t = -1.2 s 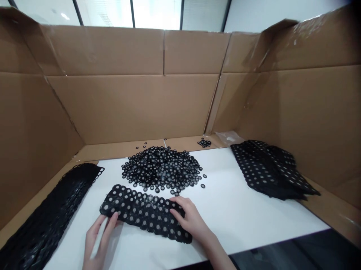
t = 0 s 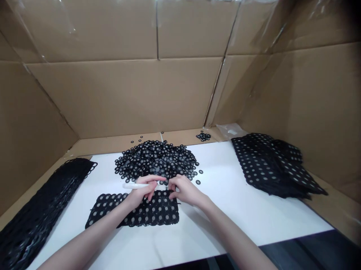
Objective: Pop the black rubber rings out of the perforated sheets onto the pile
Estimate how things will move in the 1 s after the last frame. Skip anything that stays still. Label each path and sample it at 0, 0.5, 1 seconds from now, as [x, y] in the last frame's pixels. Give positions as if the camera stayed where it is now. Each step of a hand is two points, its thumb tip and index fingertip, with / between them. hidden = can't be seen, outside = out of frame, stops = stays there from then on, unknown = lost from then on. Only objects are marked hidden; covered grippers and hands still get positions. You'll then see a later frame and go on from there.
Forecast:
white pen-like tool: [138, 185] [143, 195] [145, 201]
left hand: [155, 182]/[162, 183] [161, 189]/[166, 198] [164, 194]/[165, 205]

